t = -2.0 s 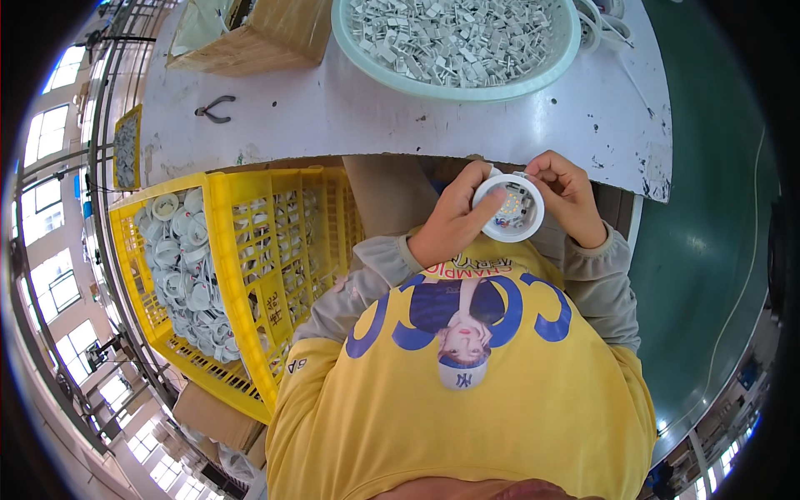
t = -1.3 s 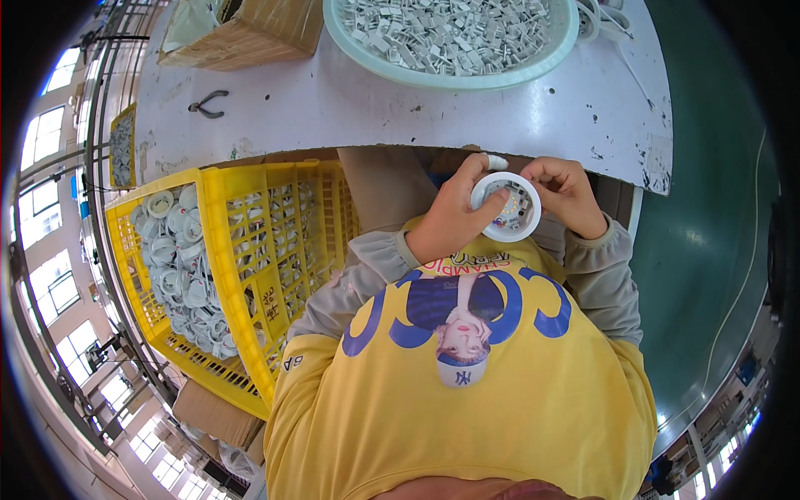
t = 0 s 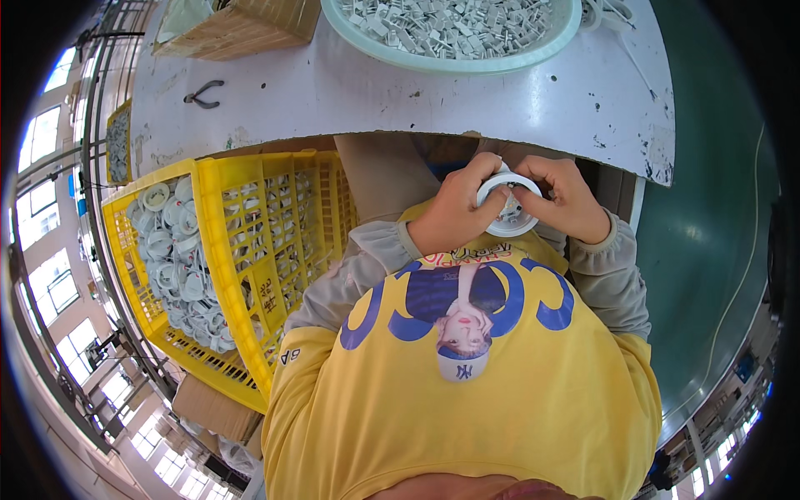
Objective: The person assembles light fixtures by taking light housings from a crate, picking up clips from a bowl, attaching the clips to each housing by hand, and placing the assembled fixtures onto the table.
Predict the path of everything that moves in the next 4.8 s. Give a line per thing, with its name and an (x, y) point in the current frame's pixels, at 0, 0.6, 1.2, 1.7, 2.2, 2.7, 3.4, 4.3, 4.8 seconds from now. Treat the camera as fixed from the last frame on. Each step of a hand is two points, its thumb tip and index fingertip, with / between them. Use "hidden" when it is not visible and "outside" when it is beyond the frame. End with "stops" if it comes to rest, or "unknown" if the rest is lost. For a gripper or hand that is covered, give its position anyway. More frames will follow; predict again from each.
round white light housing: (509, 205) (504, 211) (504, 217) (507, 196) (479, 209) (479, 204) (376, 165) hidden hidden
left hand: (503, 192)/(504, 173) (502, 187)/(493, 186) (504, 190)/(498, 193) (506, 190)/(503, 182) (453, 178)/(499, 170) (460, 168)/(495, 173) (334, 161)/(358, 149) (355, 230)/(352, 224) (443, 198)/(450, 197)
right hand: (518, 197)/(519, 190) (514, 202)/(520, 196) (515, 208)/(528, 204) (518, 194)/(527, 188) (505, 206)/(489, 171) (496, 234)/(505, 196) (596, 85)/(594, 71) outside outside

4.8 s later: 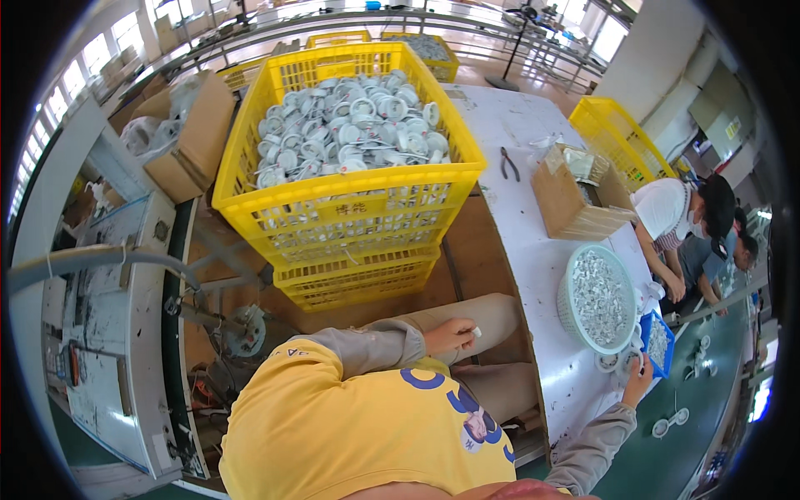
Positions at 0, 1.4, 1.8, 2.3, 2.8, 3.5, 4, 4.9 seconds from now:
round white light housing: hidden (515, 363) (515, 343) (509, 345) (510, 347) (505, 356) (504, 357) (512, 358)
small white clip: hidden hidden hidden hidden hidden (601, 337) (578, 341) (538, 357)
left hand: (473, 338)/(473, 342) (524, 359)/(534, 352) (522, 341)/(525, 341) (514, 338)/(524, 338) (514, 339)/(517, 339) (511, 350)/(513, 350) (512, 350)/(510, 351) (518, 352)/(518, 351)
right hand: (637, 362)/(643, 355) (512, 381)/(523, 367) (542, 369)/(546, 363) (590, 333)/(593, 328) (596, 321)/(600, 321) (609, 340)/(604, 333) (573, 346)/(583, 343) (537, 366)/(545, 359)

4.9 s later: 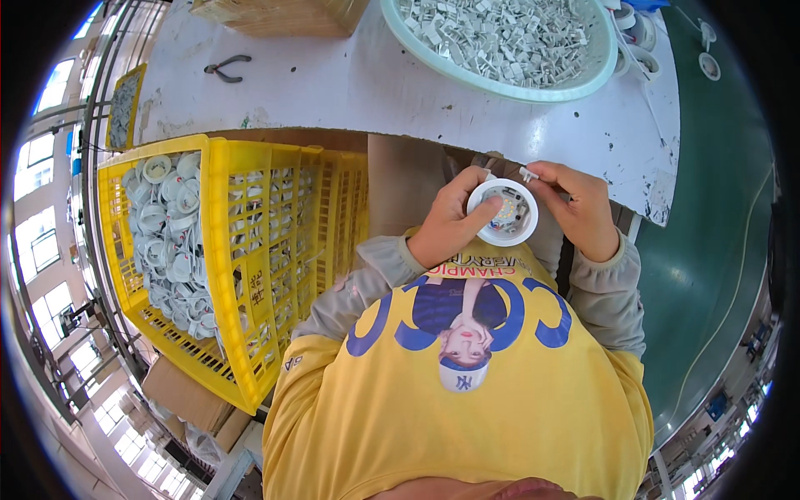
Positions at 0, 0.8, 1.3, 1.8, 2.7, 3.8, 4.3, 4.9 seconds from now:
round white light housing: (502, 212) (515, 224) (517, 229) (517, 234) (513, 242) (508, 245) (506, 236) (512, 235)
left hand: (499, 201)/(498, 191) (520, 219)/(516, 198) (520, 222)/(517, 203) (522, 226)/(516, 209) (518, 221)/(509, 222) (511, 216)/(509, 224) (508, 205)/(505, 216) (511, 209)/(507, 211)
right hand: (538, 185)/(537, 167) (535, 204)/(527, 196) (536, 212)/(527, 201) (536, 233)/(529, 210) (524, 230)/(529, 214) (518, 238)/(526, 235) (517, 225)/(518, 224) (519, 223)/(518, 222)

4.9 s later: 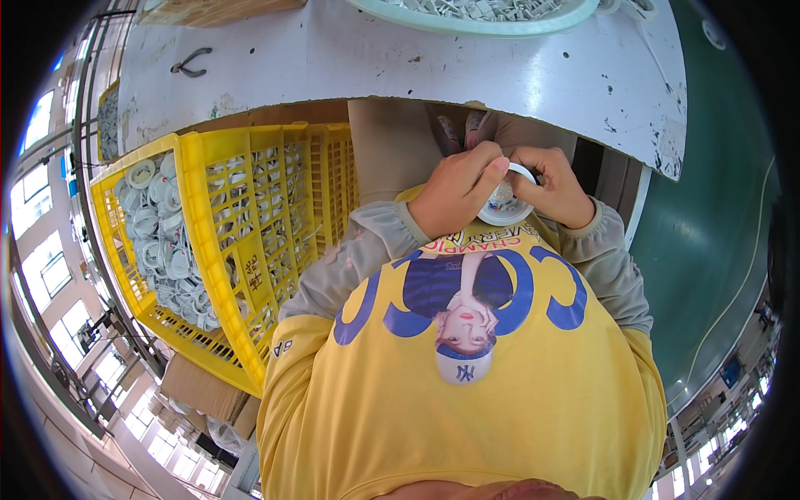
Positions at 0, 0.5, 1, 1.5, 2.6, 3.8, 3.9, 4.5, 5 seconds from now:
round white light housing: (505, 194) (507, 194) (505, 186) (473, 191) (398, 172) hidden hidden hidden hidden
round white light housing: outside outside outside outside outside (618, 161) (541, 174) (387, 143) (425, 150)
left hand: (500, 164)/(497, 167) (502, 161)/(496, 167) (502, 160)/(499, 166) (448, 154)/(481, 168) (365, 138)/(397, 146) (349, 105)/(358, 90) (474, 169)/(476, 124) (399, 134)/(431, 130) (431, 130)/(448, 126)
right hand: (513, 179)/(512, 179) (516, 182)/(517, 181) (512, 181)/(515, 178) (503, 184)/(484, 153) (608, 58)/(608, 47) (638, 151)/(624, 110) (568, 172)/(548, 132) outside outside

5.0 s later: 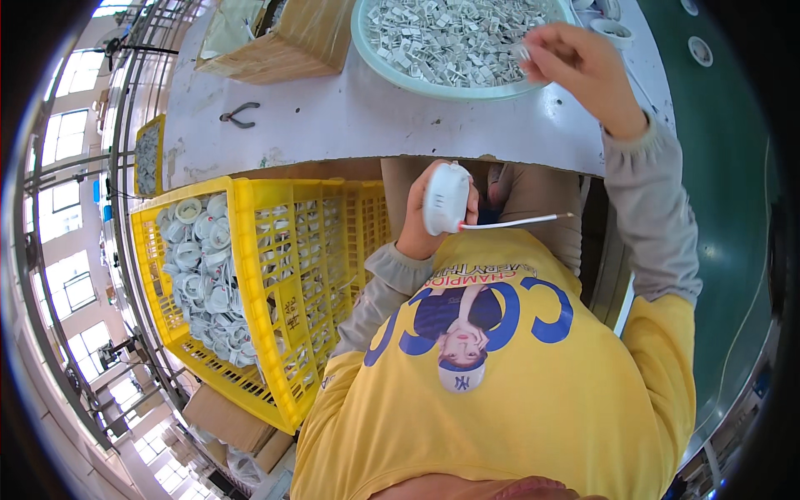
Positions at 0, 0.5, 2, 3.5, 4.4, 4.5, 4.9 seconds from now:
round white light housing: (446, 199) (495, 207) (516, 226) (516, 230) (522, 236) stops
small white clip: (520, 52) (547, 169) hidden hidden hidden hidden hidden
left hand: (450, 182)/(464, 178) (481, 183)/(490, 189) (516, 212)/(517, 206) (518, 217)/(522, 212) (530, 233)/(527, 208) stops
right hand: (538, 54)/(531, 48) (558, 176)/(555, 164) (529, 199)/(515, 187) (540, 213)/(531, 199) unknown

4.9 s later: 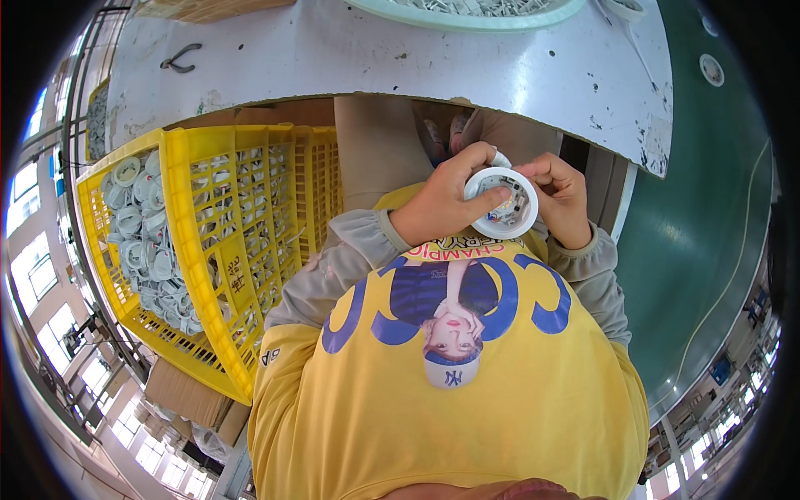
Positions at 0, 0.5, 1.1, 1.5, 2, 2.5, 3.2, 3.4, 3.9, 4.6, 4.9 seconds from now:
round white light housing: (501, 203) (499, 211) (503, 221) (498, 214) (494, 218) (491, 218) (487, 212) (485, 210) (488, 213) (460, 188) (457, 197)
left hand: (507, 196)/(506, 171) (507, 206)/(504, 182) (507, 218)/(507, 194) (501, 205)/(496, 186) (499, 187)/(495, 191) (499, 186)/(492, 194) (492, 174)/(485, 187) (491, 175)/(485, 185) (493, 177)/(488, 189) (436, 145)/(465, 160) (441, 157)/(468, 175)
right hand: (520, 181)/(518, 175) (519, 190)/(516, 188) (533, 210)/(521, 206) (510, 205)/(513, 199) (510, 208)/(516, 204) (505, 210)/(514, 206) (499, 200)/(503, 200) (497, 198)/(502, 198) (501, 202)/(502, 199) (493, 176)/(484, 151) (490, 187)/(478, 171)

